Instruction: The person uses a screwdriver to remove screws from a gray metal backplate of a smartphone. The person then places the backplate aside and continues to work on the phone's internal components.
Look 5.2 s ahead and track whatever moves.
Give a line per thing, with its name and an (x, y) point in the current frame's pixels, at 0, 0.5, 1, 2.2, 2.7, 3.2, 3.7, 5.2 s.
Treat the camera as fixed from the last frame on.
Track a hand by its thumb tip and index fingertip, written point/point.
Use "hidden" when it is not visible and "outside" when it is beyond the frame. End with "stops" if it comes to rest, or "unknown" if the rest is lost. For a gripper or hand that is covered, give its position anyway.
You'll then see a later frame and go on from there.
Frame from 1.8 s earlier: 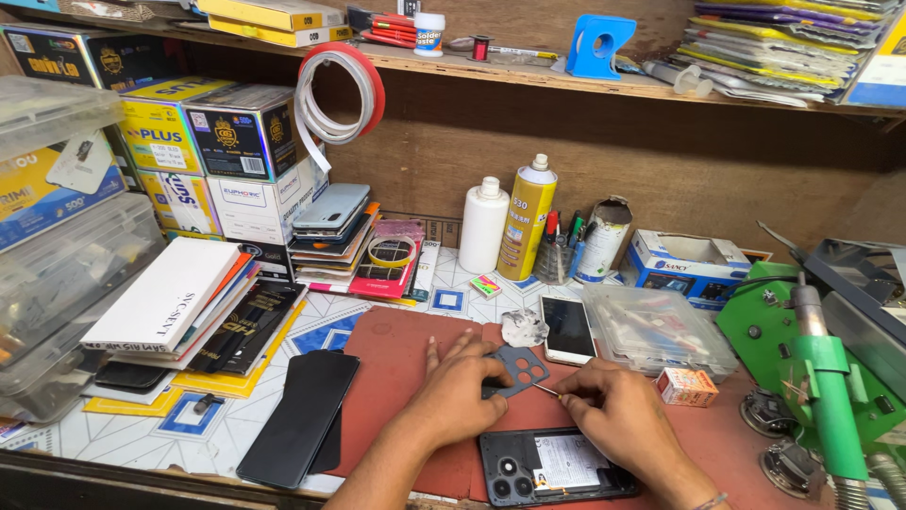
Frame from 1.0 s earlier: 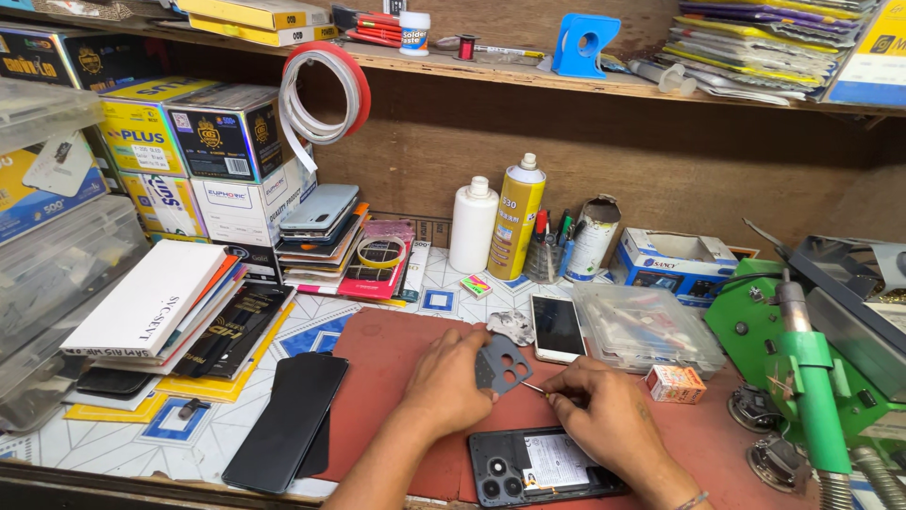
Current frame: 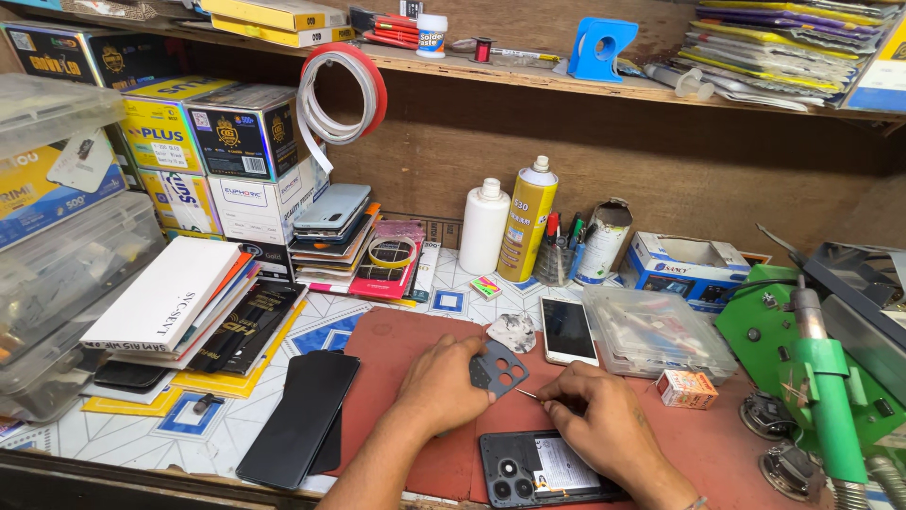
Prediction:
small yellow and black screwdriver: (538, 398) (528, 405) (530, 402) (530, 398) (530, 398) (530, 406) (522, 410) (523, 412)
right hand: (554, 405)/(544, 393) (544, 410)/(532, 397) (547, 409)/(534, 395) (549, 408)/(536, 397) (549, 407)/(535, 395) (547, 415)/(534, 402) (541, 420)/(528, 407) (540, 422)/(529, 409)

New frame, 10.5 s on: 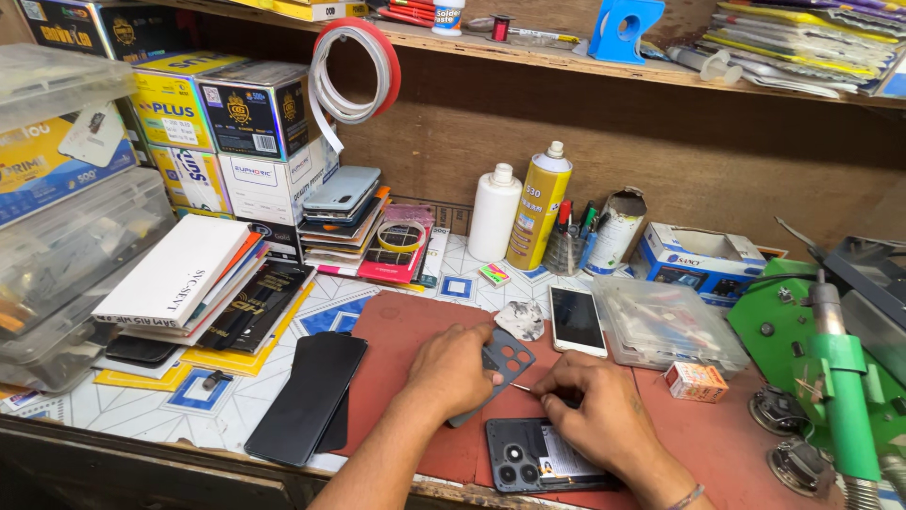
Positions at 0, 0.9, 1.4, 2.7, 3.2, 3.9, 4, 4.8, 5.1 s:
small yellow and black screwdriver: (532, 390) (539, 385) (552, 377) (544, 386) (537, 394) (546, 384) (546, 383) (555, 389) (564, 371)
left hand: (497, 380)/(487, 338) (498, 381)/(487, 342) (497, 382)/(488, 338) (479, 387)/(488, 351) (480, 388)/(487, 350) (513, 403)/(489, 321) (511, 401)/(488, 322) (500, 423)/(496, 359) (498, 420)/(495, 359)
right hand: (549, 401)/(539, 387) (555, 395)/(545, 383) (565, 385)/(554, 374) (562, 397)/(552, 386) (556, 399)/(545, 388) (561, 392)/(550, 379) (561, 391)/(550, 378) (564, 397)/(555, 383) (572, 378)/(560, 362)

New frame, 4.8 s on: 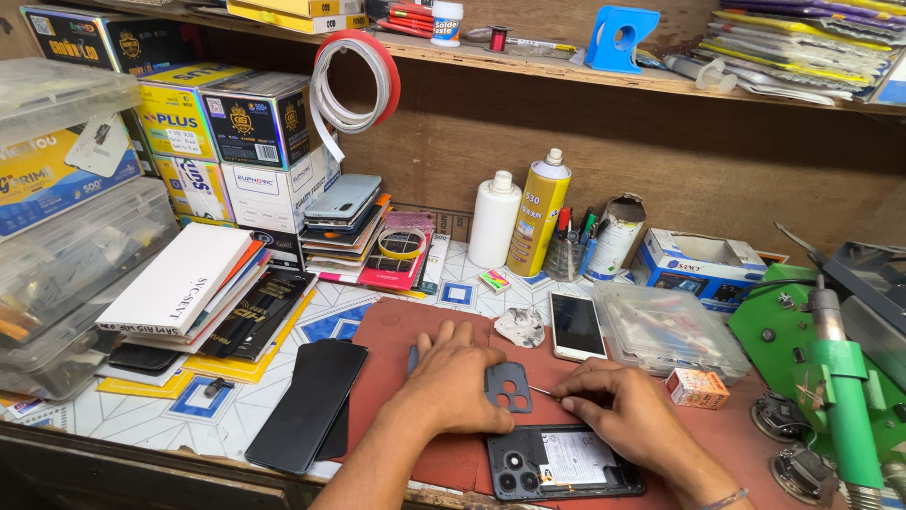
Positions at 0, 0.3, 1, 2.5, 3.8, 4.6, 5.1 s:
gray phone backplate with camera holes: (488, 381) (489, 380) (473, 367) stops
small yellow and black screwdriver: (556, 395) (565, 378) (564, 390) stops
left hand: (501, 430)/(497, 365) (499, 427)/(496, 366) (507, 408)/(508, 375) (505, 409)/(517, 398) (506, 406)/(521, 389) (508, 409)/(518, 394) (509, 410)/(517, 395)
right hand: (566, 404)/(556, 389) (574, 384)/(561, 369) (571, 395)/(566, 379) stops

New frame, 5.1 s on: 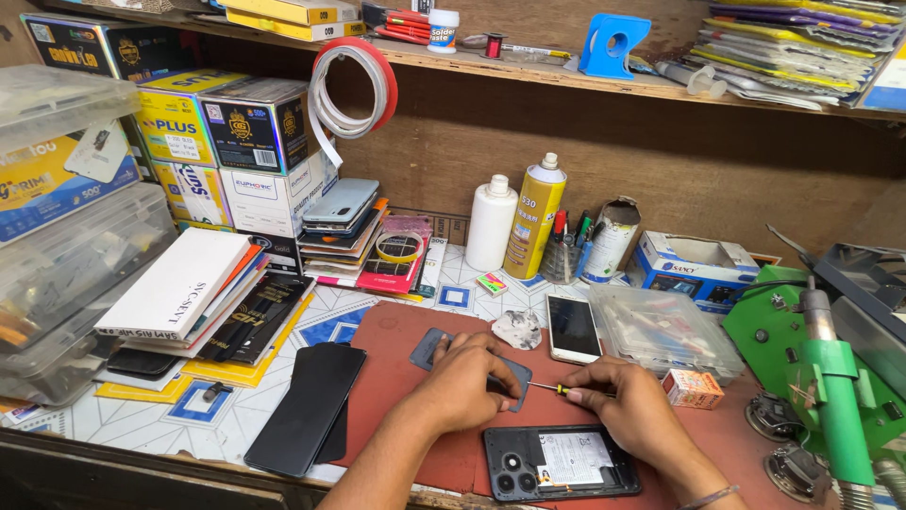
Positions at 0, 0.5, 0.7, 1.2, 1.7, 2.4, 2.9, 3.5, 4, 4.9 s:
left hand: (507, 413)/(515, 398) (505, 412)/(513, 400) (507, 407)/(513, 378) (502, 408)/(520, 393) (502, 410)/(521, 397) (505, 412)/(526, 396) (500, 408)/(516, 390) (500, 410)/(507, 404) (502, 411)/(510, 400) (500, 413)/(517, 393)

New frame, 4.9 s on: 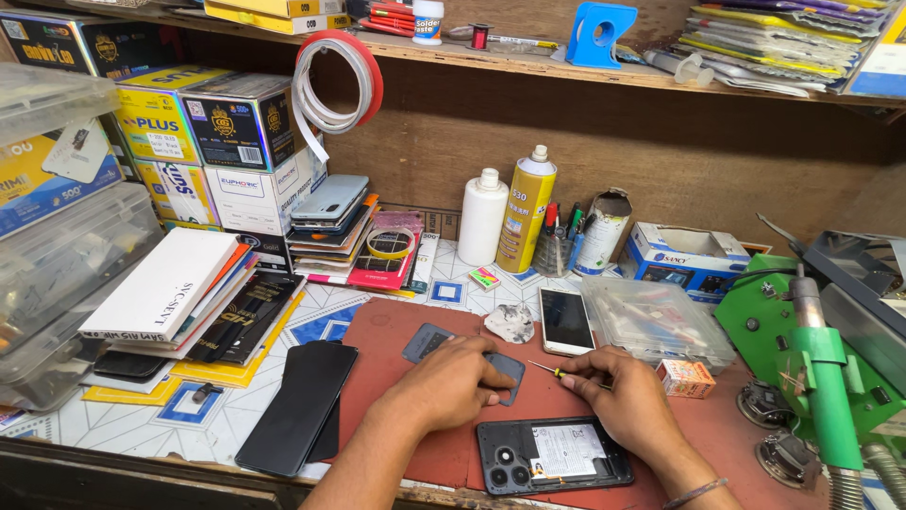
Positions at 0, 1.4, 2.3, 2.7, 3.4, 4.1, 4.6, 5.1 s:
gray phone backplate with camera holes: (464, 364) (502, 356) (522, 380) (533, 392) (506, 392) (513, 385) (513, 387) (499, 394)
small yellow and black screwdriver: (561, 373) (573, 354) (583, 356) (574, 361) (575, 367) stops
left hand: (494, 407)/(511, 387) (475, 329)/(470, 309) (487, 353)/(482, 347) (530, 365)/(516, 367) (545, 373)/(544, 371) (530, 379)/(519, 380) (510, 371)/(501, 372) (540, 380)/(525, 384)
right hand: (567, 382)/(570, 370) (549, 369)/(548, 350) (564, 367)/(557, 355) (547, 370)/(550, 374) (550, 384)/(545, 372) (550, 385)/(550, 374) (557, 380)/(556, 373) (552, 380)/(550, 367)

